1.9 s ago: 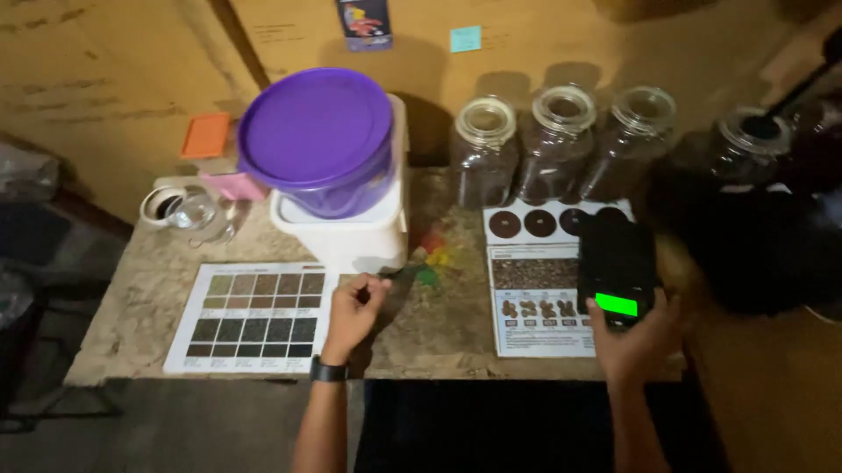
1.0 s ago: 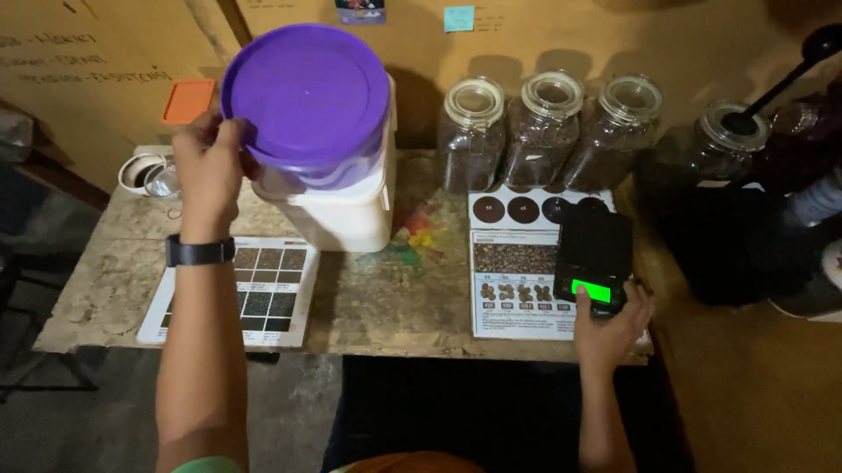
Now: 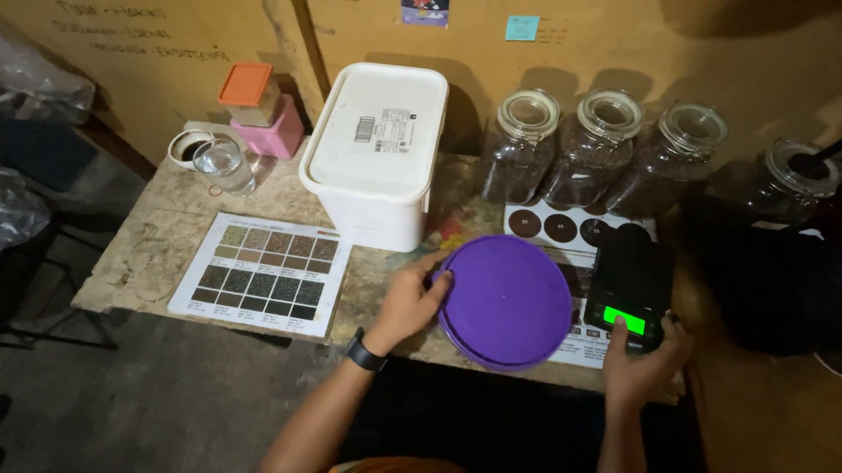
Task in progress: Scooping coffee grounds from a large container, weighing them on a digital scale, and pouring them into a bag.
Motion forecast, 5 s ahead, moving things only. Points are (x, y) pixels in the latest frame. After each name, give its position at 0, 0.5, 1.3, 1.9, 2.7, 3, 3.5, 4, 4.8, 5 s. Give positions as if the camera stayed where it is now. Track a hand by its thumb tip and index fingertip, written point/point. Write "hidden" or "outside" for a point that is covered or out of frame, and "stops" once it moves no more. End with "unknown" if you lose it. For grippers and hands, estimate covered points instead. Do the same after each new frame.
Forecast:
purple round lid: (504, 300) (506, 296) (504, 303) (519, 298) (516, 273) (551, 263) (471, 256) (256, 248) (281, 243) (281, 243)
translucent purple bowl: (497, 364) (489, 354) (490, 350) (490, 350) (490, 350) (552, 267) (492, 277) stops
small black spoon: hidden hidden hidden hidden hidden hidden (484, 307) (484, 307) (472, 270) (469, 261)
left hand: (448, 272)/(453, 251) (497, 265)/(488, 227) (557, 253)/(541, 242) (569, 234)/(535, 227) (544, 219)/(501, 225) (586, 226)/(540, 227) (374, 263)/(350, 278) (252, 255)/(234, 285) (327, 284)/(321, 300) (380, 289)/(371, 301)
right hand: (623, 320)/(665, 319) (623, 320)/(664, 318) (620, 319)/(662, 318) (624, 320)/(664, 318) (609, 315)/(652, 311) (545, 315)/(585, 277) (537, 315)/(557, 282) (497, 294)/(503, 278) (472, 297)/(479, 305) (489, 286)/(486, 292)

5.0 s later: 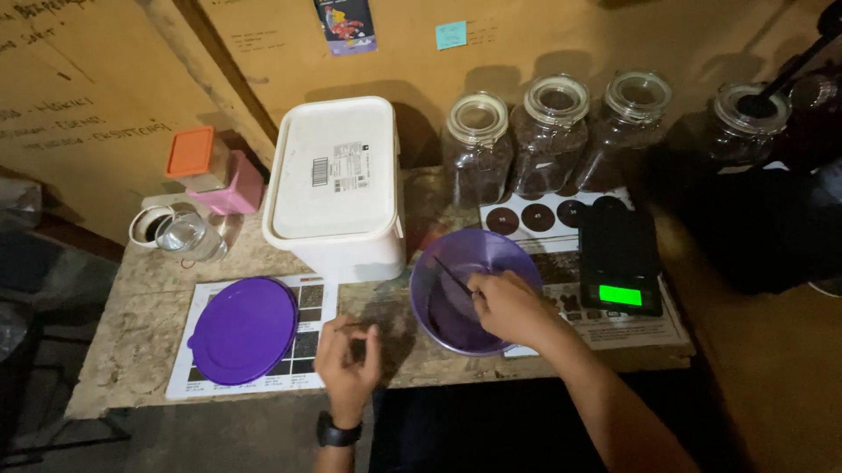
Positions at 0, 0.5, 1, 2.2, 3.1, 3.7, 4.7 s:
white rectangular lid: (334, 169) (334, 169) (334, 169) (316, 168) (249, 139) (168, 289) (240, 328)
small black spoon: (454, 277) (479, 267) (518, 99) (536, 105) stops
left hand: (372, 329)/(366, 343) (436, 312)/(416, 285) (437, 308)/(415, 281) (399, 139)/(374, 128) (238, 15)/(232, 39) (58, 253)/(69, 284) (266, 256)/(256, 238)
right hand: (479, 297)/(478, 303) (507, 282)/(490, 268) (542, 103)/(538, 98) (496, 278)/(507, 240) (497, 280)/(506, 240) (492, 280)/(504, 241) (493, 278)/(502, 248)

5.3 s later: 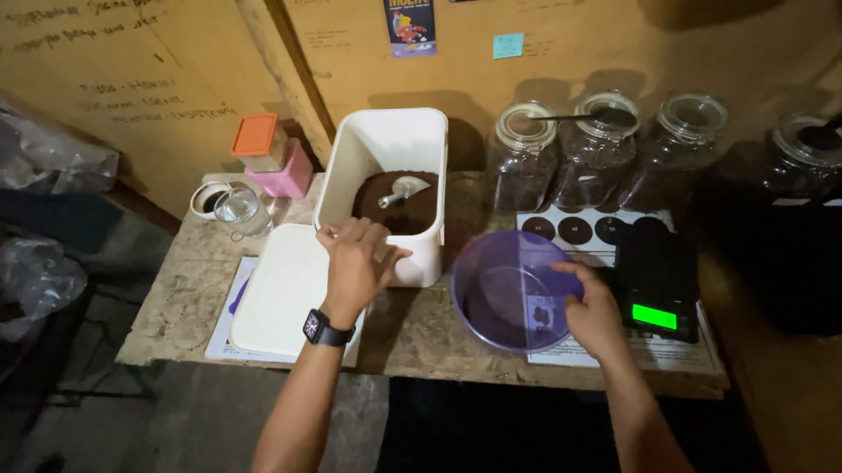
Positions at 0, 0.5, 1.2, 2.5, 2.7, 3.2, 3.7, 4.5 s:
translucent purple bowl: (517, 292) (518, 293) (473, 273) stops
white plastic tub: (387, 194) (376, 234) (274, 195) (252, 195) (255, 192) (255, 197) (254, 191) (262, 180)
metal scoop: (405, 189) (405, 189) (412, 242) (421, 248) (433, 281) (438, 287) (420, 292) (418, 283)
left hand: (406, 251)/(388, 241) (406, 311)/(388, 307) (351, 259)/(336, 252) (341, 256)/(331, 240) stops
right hand: (568, 308)/(548, 271) (570, 300)/(557, 273) (401, 294)/(389, 279) (422, 227)/(435, 242) (419, 250)/(427, 265) (425, 260)/(437, 271) (416, 267)/(428, 277) (426, 273)/(433, 281)

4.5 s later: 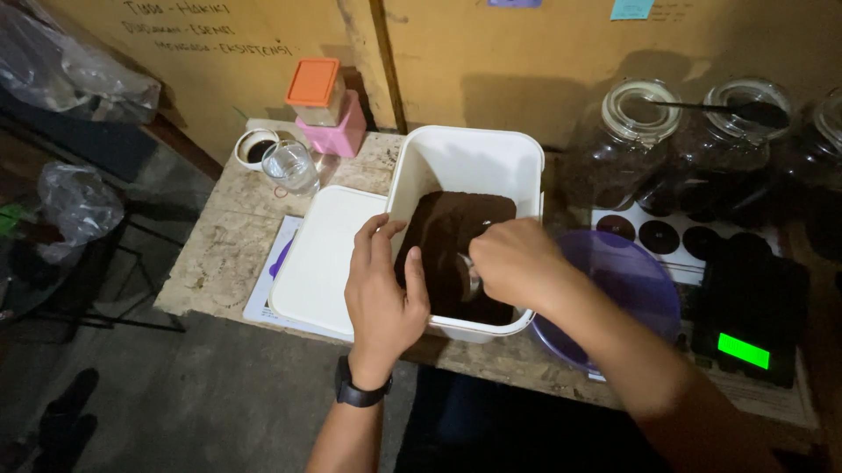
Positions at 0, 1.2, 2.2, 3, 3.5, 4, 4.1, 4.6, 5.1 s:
metal scoop: (471, 272) (468, 258) (466, 239) (470, 242) (470, 256) (483, 242) (497, 242) (613, 262) (596, 296)
left hand: (413, 247)/(405, 224) (408, 248)/(402, 224) (391, 249)/(393, 218) (389, 252)/(390, 219) (388, 251)/(389, 217) (390, 250)/(389, 217) (390, 251)/(390, 218) (398, 257)/(392, 220) (402, 250)/(393, 215)
right hand: (494, 271)/(501, 280) (518, 261)/(536, 256) (532, 254)/(548, 251) (543, 259)/(557, 257) (533, 270)/(546, 268) (564, 262)/(580, 256) (582, 264)/(600, 258) (716, 305)/(740, 312) (646, 317)/(667, 322)

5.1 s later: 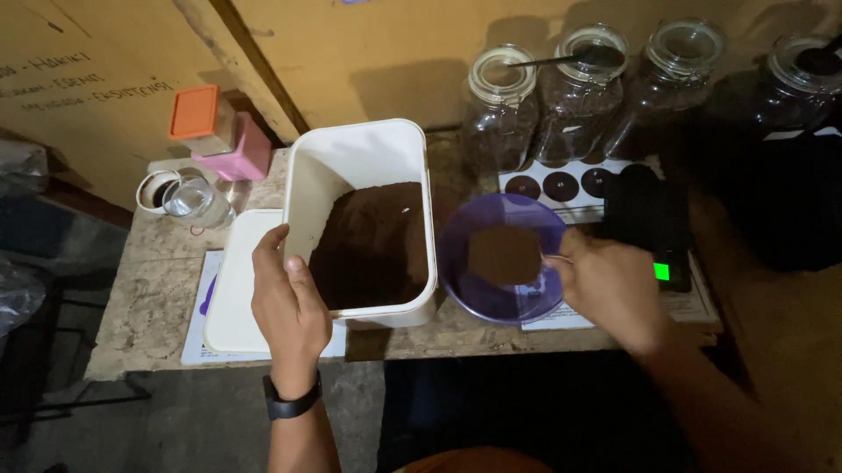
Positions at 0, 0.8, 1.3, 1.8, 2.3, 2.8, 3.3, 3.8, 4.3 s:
metal scoop: (508, 255) (522, 234) (526, 239) (529, 246) (440, 192) (359, 184) (363, 240) (357, 250) (350, 197)
right hand: (551, 262)/(571, 262) (570, 241)/(581, 256) (574, 251)/(583, 255) (585, 250)/(585, 249) (515, 208)/(524, 196) (379, 178)/(393, 196) (380, 230)/(400, 236) (382, 246)/(396, 259) (369, 196)/(380, 206)

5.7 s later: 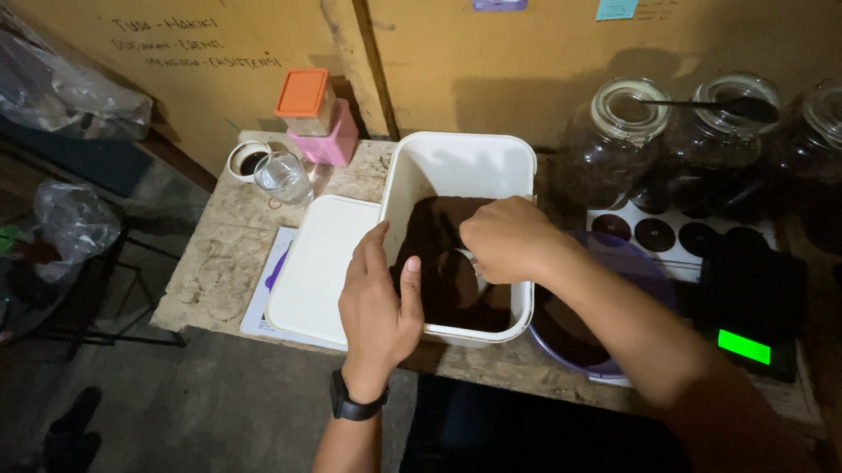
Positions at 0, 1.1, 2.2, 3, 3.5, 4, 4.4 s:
metal scoop: (471, 264) (466, 273) (459, 231) (457, 229) (461, 223) (459, 233) (458, 233)
right hand: (480, 254)/(497, 261) (478, 270)/(493, 276) (516, 243)/(536, 234) (517, 243)/(531, 235) (520, 238)/(534, 235) (521, 247)/(532, 241) (521, 251)/(531, 247)

